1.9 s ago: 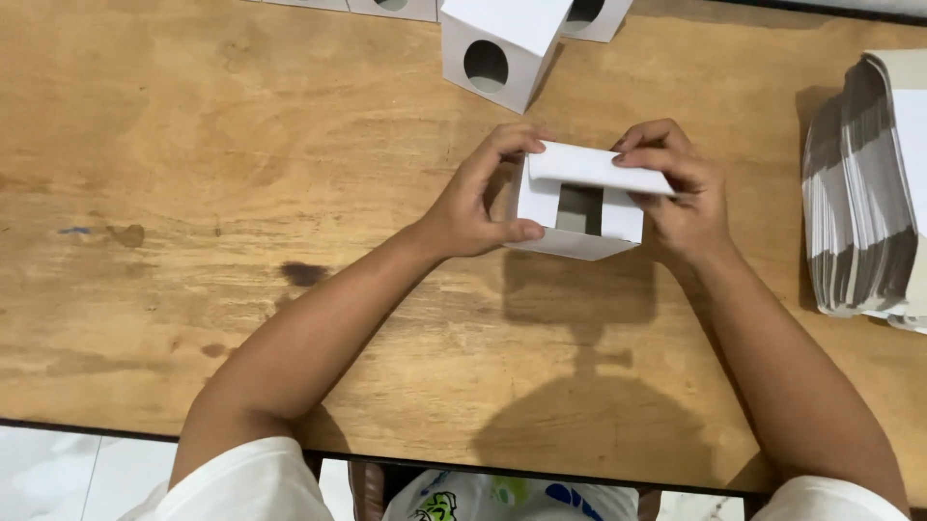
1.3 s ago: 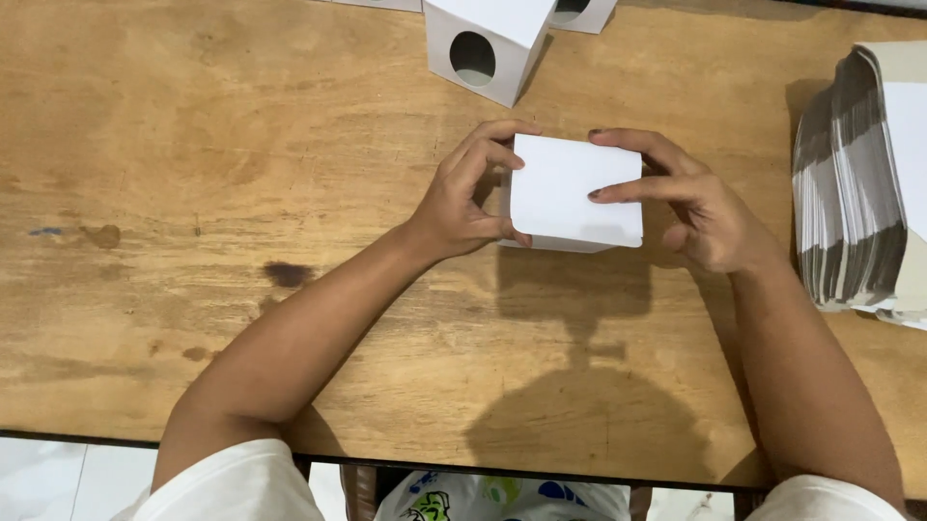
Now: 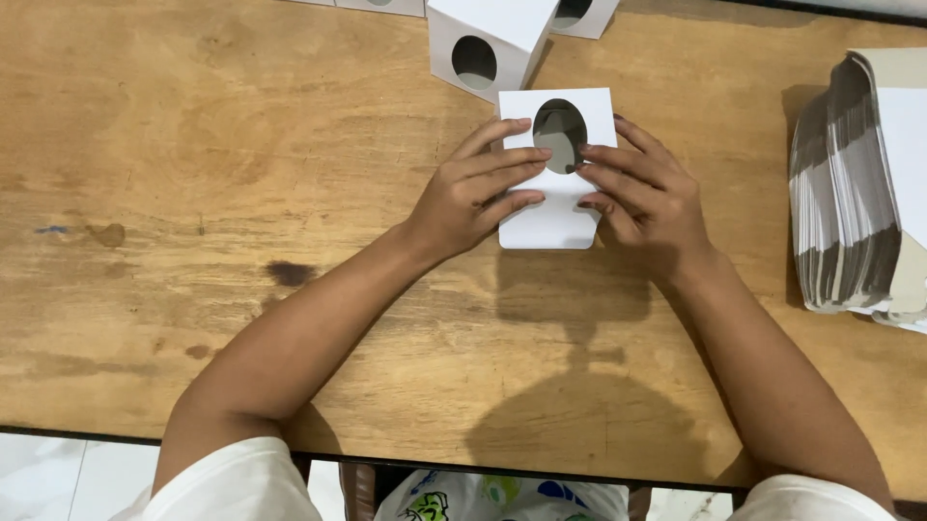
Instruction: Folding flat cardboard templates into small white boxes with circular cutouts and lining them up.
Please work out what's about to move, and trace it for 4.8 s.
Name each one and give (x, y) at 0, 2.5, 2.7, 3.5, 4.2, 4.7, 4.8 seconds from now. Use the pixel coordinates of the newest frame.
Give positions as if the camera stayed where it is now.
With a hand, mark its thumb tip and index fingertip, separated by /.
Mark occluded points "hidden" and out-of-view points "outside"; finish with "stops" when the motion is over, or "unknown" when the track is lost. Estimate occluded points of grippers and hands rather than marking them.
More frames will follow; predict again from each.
white cardboard box with oval cutout: (556, 166) (546, 165) (546, 165) (559, 166) (577, 186) (573, 179) (569, 180)
left hand: (548, 199)/(548, 167) outside/(703, 422) (627, 434)/(701, 359) (555, 203)/(542, 133) (574, 228)/(583, 196) (588, 237)/(577, 172) (589, 242)/(565, 167)

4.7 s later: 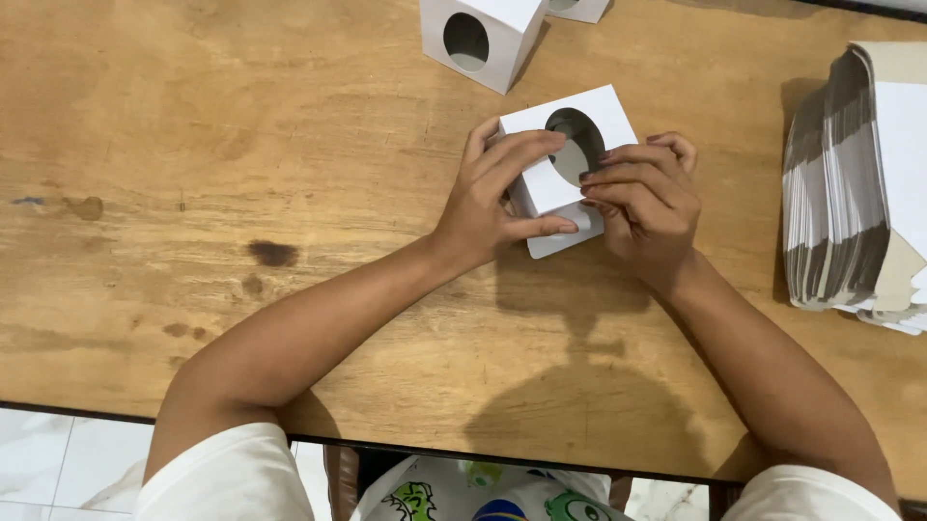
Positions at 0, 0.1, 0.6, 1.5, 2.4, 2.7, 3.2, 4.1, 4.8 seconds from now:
left hand: (577, 227)/(568, 159) (578, 232)/(556, 153) (583, 246)/(556, 176) (560, 194)/(537, 156) (555, 224)/(568, 152) (566, 217)/(579, 184) (565, 211)/(573, 190) (564, 221)/(561, 142) (560, 229)/(560, 135)
right hand: (580, 192)/(583, 193) (579, 194)/(580, 193) (564, 211)/(563, 214) (613, 170)/(614, 167) (604, 210)/(590, 162) (591, 204)/(591, 170) (579, 193)/(580, 182) (584, 192)/(581, 185) (602, 185)/(591, 192)

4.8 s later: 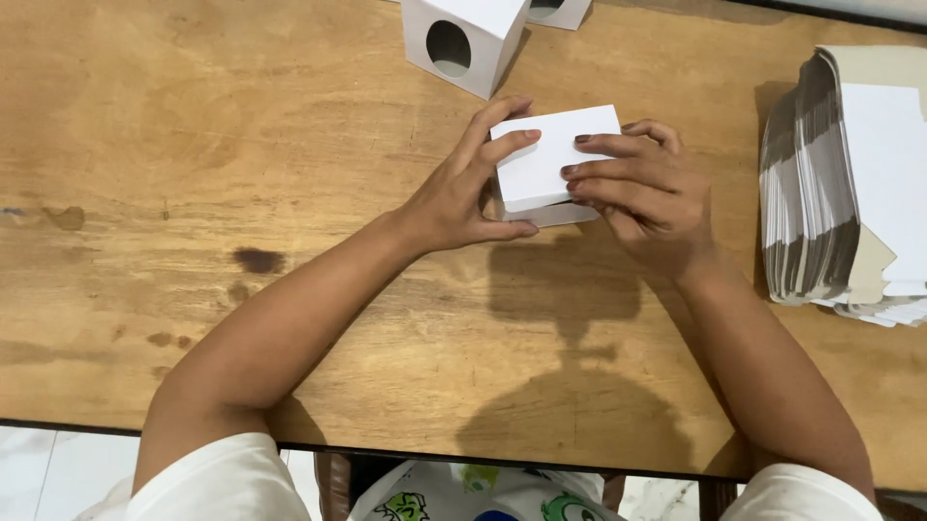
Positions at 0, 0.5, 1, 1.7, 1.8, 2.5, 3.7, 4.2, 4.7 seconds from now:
white cardboard box with oval cutout: (558, 165) (559, 168) (560, 172) (559, 170) (552, 153) (558, 129) (532, 18) stops
white cardboard box with oval cutout: (462, 38) (462, 38) (462, 38) (462, 38) (462, 38) (462, 38) outside outside outside
left hand: (543, 230)/(540, 137) (548, 230)/(556, 160) (547, 231)/(565, 172) (550, 243)/(564, 158) (536, 227)/(540, 143) (504, 145)/(523, 114) (510, 154)/(503, 103) (503, 149)/(498, 130) (697, 255)/(713, 198)
right hand: (583, 185)/(572, 193) (551, 208)/(562, 207) (547, 216)/(562, 214) (562, 213)/(545, 213) (584, 191)/(572, 194) (622, 170)/(615, 124) (571, 59)/(565, 15) (554, 101)/(598, 7) (824, 176)/(831, 155)

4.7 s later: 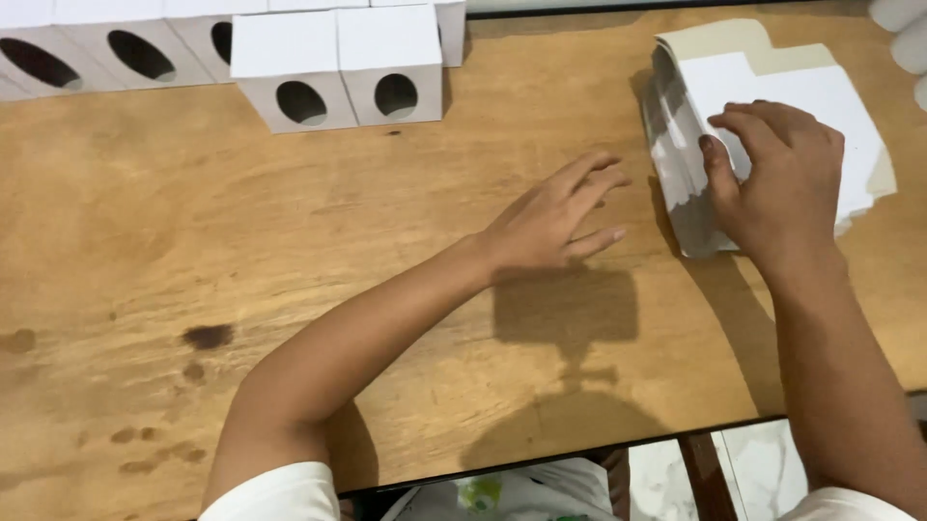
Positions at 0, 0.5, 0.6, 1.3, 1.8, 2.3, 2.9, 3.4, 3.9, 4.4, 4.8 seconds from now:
flat white cardboard box template: (782, 123) (831, 114) (838, 115) (879, 60) (563, 176) (598, 234) (608, 219) (585, 217) (573, 207) (531, 233) (518, 243)
left hand: (622, 232)/(626, 181) (648, 231)/(651, 214) (635, 230)/(635, 217) (606, 264)/(597, 250) (527, 156)/(535, 132) (491, 162)/(587, 184) (586, 224)/(590, 185) (587, 228)/(509, 134) (546, 168)/(463, 125) (516, 178)/(509, 144) (572, 274)/(578, 218)
right hand: (715, 142)/(714, 123) (783, 137)/(774, 134) (801, 137)/(787, 135) (909, 77)/(908, 53) (647, 191)/(688, 124) (587, 279)/(608, 179) (612, 220)/(666, 137) (608, 249)/(649, 188) (628, 220)/(637, 204) (574, 251)/(597, 190) (596, 225)/(593, 221)

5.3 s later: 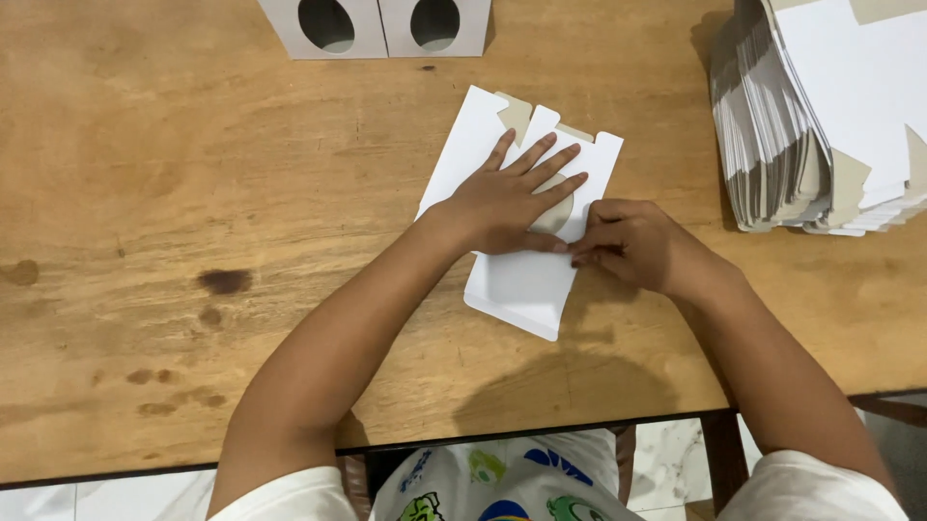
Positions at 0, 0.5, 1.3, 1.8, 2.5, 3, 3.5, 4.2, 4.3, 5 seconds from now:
flat white cardboard box template: (523, 204) (523, 206) (521, 204) (522, 205) (472, 229) (488, 234) (486, 236) (485, 233) (486, 232) (486, 212)
left hand: (570, 250)/(585, 180) (570, 249)/(584, 179) (569, 252)/(583, 181) (575, 245)/(581, 169) (524, 208)/(548, 183) (537, 222)/(560, 199) (539, 229)/(557, 200) (540, 226)/(556, 198) (539, 225)/(555, 197) (535, 187)/(550, 146)
right hand: (583, 252)/(580, 253) (591, 238)/(583, 232) (592, 217)/(595, 217) (569, 273)/(556, 225) (587, 200)/(595, 184) (572, 203)/(566, 200) (575, 220)/(572, 230) (570, 236)/(568, 236) (565, 268)/(565, 268) (544, 295)/(528, 267)

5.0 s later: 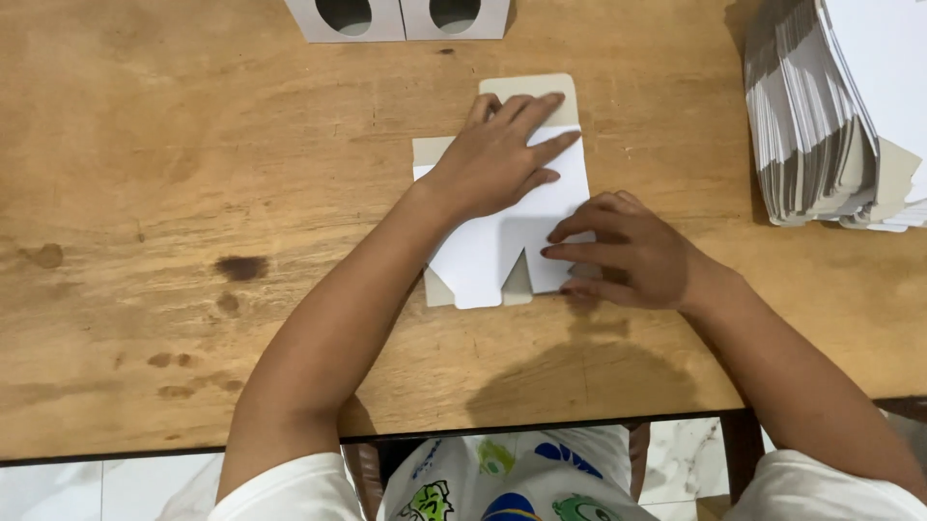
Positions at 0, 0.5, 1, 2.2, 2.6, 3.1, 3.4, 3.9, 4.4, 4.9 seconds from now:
flat white cardboard box template: (504, 200) (494, 193) (515, 238) (523, 216) (522, 215) (522, 216) (524, 214) (523, 215) (522, 216) (547, 168)
left hand: (555, 175)/(572, 132) (545, 185)/(499, 121) (543, 179)/(503, 132) (583, 196)/(595, 148) (581, 196)/(594, 146) (585, 195)/(596, 147) (585, 196)/(597, 147) (586, 195)/(597, 146) (585, 196)/(588, 147) (491, 154)/(509, 131)
right hand: (562, 286)/(546, 257) (565, 257)/(562, 171) (605, 180)/(616, 162) (627, 199)/(611, 204) (640, 238)/(615, 248) (633, 200)/(612, 210) (648, 245)/(623, 253) (621, 177)/(609, 186) (601, 303)/(594, 221) (709, 67)/(698, 74)

